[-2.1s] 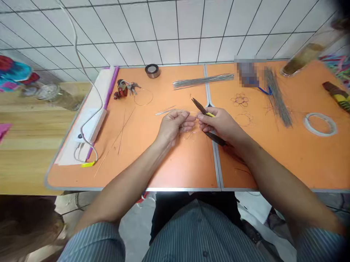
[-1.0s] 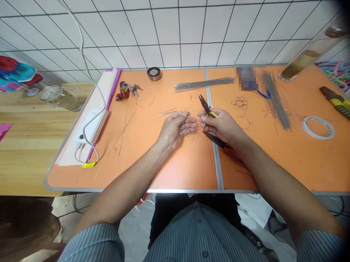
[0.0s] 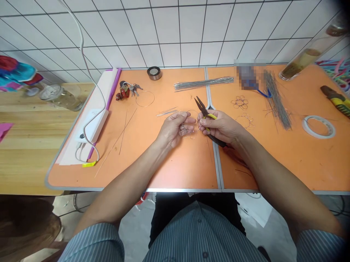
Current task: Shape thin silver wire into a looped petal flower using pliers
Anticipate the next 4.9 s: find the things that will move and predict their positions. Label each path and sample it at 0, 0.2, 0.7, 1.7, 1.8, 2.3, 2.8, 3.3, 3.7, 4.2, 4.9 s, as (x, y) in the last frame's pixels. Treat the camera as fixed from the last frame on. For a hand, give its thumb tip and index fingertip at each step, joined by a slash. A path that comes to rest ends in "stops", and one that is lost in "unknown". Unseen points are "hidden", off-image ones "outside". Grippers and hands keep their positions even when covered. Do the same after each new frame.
yellow-handled pliers: (206, 113) (206, 113) (205, 116) (227, 123) stops
partly finished wire ring with petal loops: (189, 127) (190, 127) (187, 128) (188, 130) (188, 130) (189, 129) (189, 129) (189, 130) (190, 129) (192, 130) (199, 137)
small finished wire flower: (240, 103) (240, 103) (240, 103) (240, 103) (240, 103) (243, 101) (242, 100) (245, 102) (241, 103) (231, 107) (209, 117)
left hand: (190, 112)/(188, 115) (190, 111)/(188, 115) (191, 111)/(188, 116) (192, 115)/(189, 119) (192, 115)/(189, 119) (193, 115)/(190, 120) (192, 115)/(190, 120) (192, 115)/(190, 119) (192, 115)/(190, 120) (196, 116)/(194, 120) (205, 119)/(205, 122)
right hand: (198, 123)/(200, 120) (198, 124)/(201, 120) (194, 119)/(198, 122) (236, 108)/(238, 111) (249, 100)/(250, 103) (253, 95)/(252, 99) (248, 95)/(255, 95) (251, 93)/(259, 96) (242, 98)/(254, 99) (232, 104)/(245, 103) (215, 112)/(220, 112)

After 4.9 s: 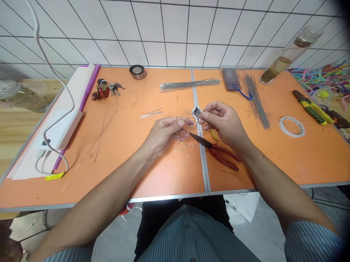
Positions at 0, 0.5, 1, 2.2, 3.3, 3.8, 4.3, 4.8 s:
partly finished wire ring with petal loops: (183, 140) (183, 139) (184, 140) (178, 136) (180, 132) (179, 124) (180, 124) (176, 126)
small finished wire flower: (194, 119) (190, 117) (193, 117) (199, 113) (224, 107) stops
left hand: (189, 121)/(190, 123) (187, 120)/(189, 122) (188, 121)/(191, 123) (183, 118)/(184, 121) (180, 114)/(183, 120) (176, 106)/(182, 117) (178, 112)/(181, 114) (176, 113)/(178, 113)
right hand: (199, 113)/(204, 114) (197, 122)/(201, 115) (198, 121)/(202, 116) (203, 114)/(207, 110) (189, 126)/(194, 127) (193, 118)/(198, 123) (192, 119)/(196, 123) (188, 124)/(194, 126)

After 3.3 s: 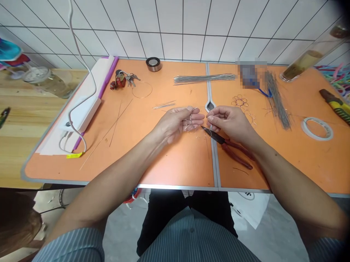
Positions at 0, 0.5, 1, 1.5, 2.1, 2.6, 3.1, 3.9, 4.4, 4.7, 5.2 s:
partly finished wire ring with petal loops: (193, 124) (193, 116) (194, 116) (190, 117) (194, 132) (195, 133) stops
left hand: (195, 105)/(197, 112) (192, 97)/(196, 109) (194, 103)/(196, 105) (191, 103)/(192, 105) (202, 118)/(200, 124) (204, 121)/(201, 127) (204, 121)/(202, 129) (205, 118)/(202, 126) (204, 118)/(201, 127) (207, 123)/(201, 129) (205, 125)/(201, 129)
right hand: (203, 118)/(208, 120) (209, 109)/(212, 116) (208, 110)/(211, 116) (204, 115)/(208, 119) (202, 117)/(206, 120) (202, 122)/(206, 123) stops

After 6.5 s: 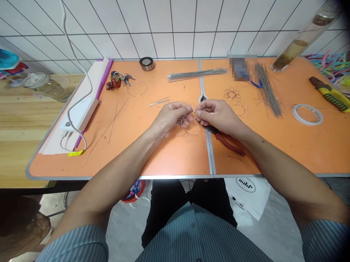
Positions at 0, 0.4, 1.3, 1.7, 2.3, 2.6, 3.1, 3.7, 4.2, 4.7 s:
partly finished wire ring with petal loops: (187, 124) (187, 121) (188, 126) (188, 124) (188, 124) (188, 123) (198, 137) (199, 150) (203, 148) (205, 149)
left hand: (192, 108)/(191, 113) (192, 94)/(191, 111) (194, 106)/(190, 114) (193, 106)/(191, 113) (194, 106)/(192, 112) (193, 107)/(192, 113) (207, 124)/(205, 132) (211, 133)/(208, 140) stops
right hand: (195, 114)/(196, 114) (195, 114)/(197, 114) (194, 115)/(197, 115) (194, 114)/(197, 114) (194, 114)/(198, 114) (193, 113)/(198, 114) (199, 107)/(197, 108) (174, 96)/(172, 97) (166, 95)/(164, 97) (169, 105)/(170, 108)

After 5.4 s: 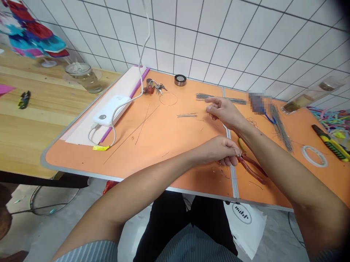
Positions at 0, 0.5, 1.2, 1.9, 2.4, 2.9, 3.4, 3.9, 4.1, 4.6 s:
yellow-handled pliers: (240, 143) (240, 143) (240, 143) (240, 143) (240, 143) (243, 135) (237, 135) (232, 135) (232, 135) (249, 128)
partly finished wire ring with petal loops: (225, 167) (219, 147) (212, 152) stops
short thin silver wire piece: (206, 111) (245, 124) (239, 128) (226, 131) (210, 115) (212, 120) (220, 131) (224, 128) (220, 127) (228, 132)
left hand: (239, 152)/(238, 158) (226, 130)/(225, 134) (219, 131)/(218, 130) (226, 128)/(223, 133) (210, 113)/(209, 114) (213, 121)/(212, 119) (225, 133)/(221, 132) (230, 129)/(219, 131) (226, 127)/(217, 130) (225, 104)/(227, 118)
right hand: (206, 110)/(204, 103) (247, 120)/(253, 120) (241, 126)/(246, 126) (232, 134)/(229, 138) (242, 135)/(249, 135) (240, 141)/(242, 141) (228, 137)/(228, 137) (225, 139)/(225, 138) (223, 143)/(227, 142) (228, 135)/(227, 133)

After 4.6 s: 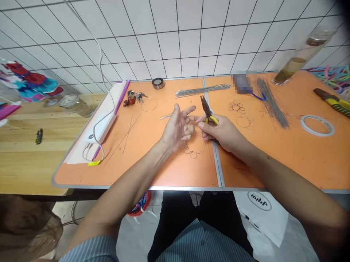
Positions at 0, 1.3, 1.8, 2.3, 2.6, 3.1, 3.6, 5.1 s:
short thin silver wire piece: (197, 123) (199, 119) (193, 114) (193, 114) stops
left hand: (183, 97)/(197, 110) (199, 120)/(197, 122) (194, 116)/(192, 116) (195, 116)/(193, 117) stops
right hand: (195, 126)/(199, 124) (203, 115)/(204, 121) (204, 119)/(208, 123) (203, 121)/(208, 124) (204, 122)/(208, 125) (203, 121)/(208, 125) (203, 122)/(208, 126) (203, 123)/(209, 129)

